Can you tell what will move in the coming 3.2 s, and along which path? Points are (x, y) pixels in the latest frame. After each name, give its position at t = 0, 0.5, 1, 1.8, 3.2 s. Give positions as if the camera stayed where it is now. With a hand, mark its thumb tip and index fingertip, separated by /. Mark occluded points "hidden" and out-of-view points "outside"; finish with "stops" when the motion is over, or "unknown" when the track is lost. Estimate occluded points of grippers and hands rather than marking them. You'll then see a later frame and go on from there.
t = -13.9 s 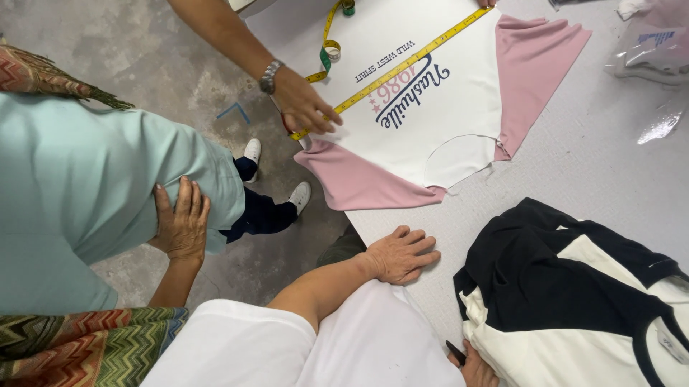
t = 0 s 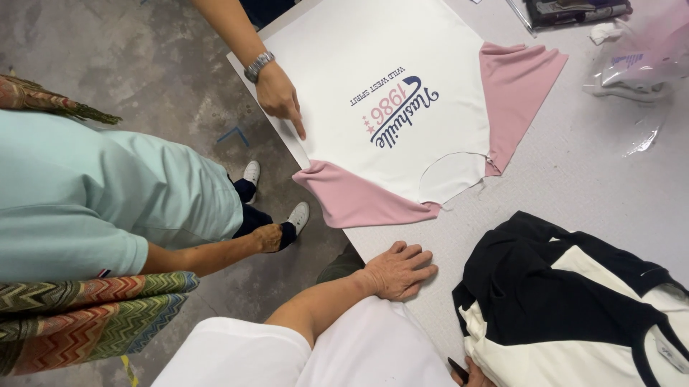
right hand: (452, 371)/(467, 356) (459, 363)/(469, 358) (467, 364)/(470, 358) (458, 357)/(470, 357) (459, 360)/(470, 359)

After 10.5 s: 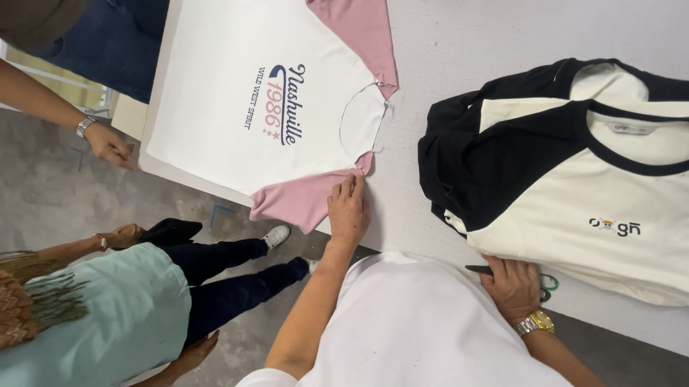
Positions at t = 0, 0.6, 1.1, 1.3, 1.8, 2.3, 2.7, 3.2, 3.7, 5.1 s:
green-handled scissors: (514, 276) (514, 276) (514, 276) (514, 276) (514, 276) (514, 276) (514, 276) (484, 284) hidden (379, 201)
left hand: (359, 199)/(359, 176) (360, 195)/(359, 171) (353, 174)/(349, 163) (356, 173)/(355, 172) (354, 184)/(353, 183) (359, 194)/(356, 172) (366, 199)/(351, 175) (366, 200)/(348, 176) (369, 204)/(360, 181) (283, 211)/(278, 205)
right hand: (488, 261)/(487, 255) (486, 264)/(485, 256) (488, 265)/(485, 258) (490, 265)/(485, 258) (490, 266)/(486, 259) (487, 266)/(486, 257) (477, 273)/(482, 251) (470, 278)/(463, 268) (347, 217)/(336, 190) (364, 202)/(347, 173)

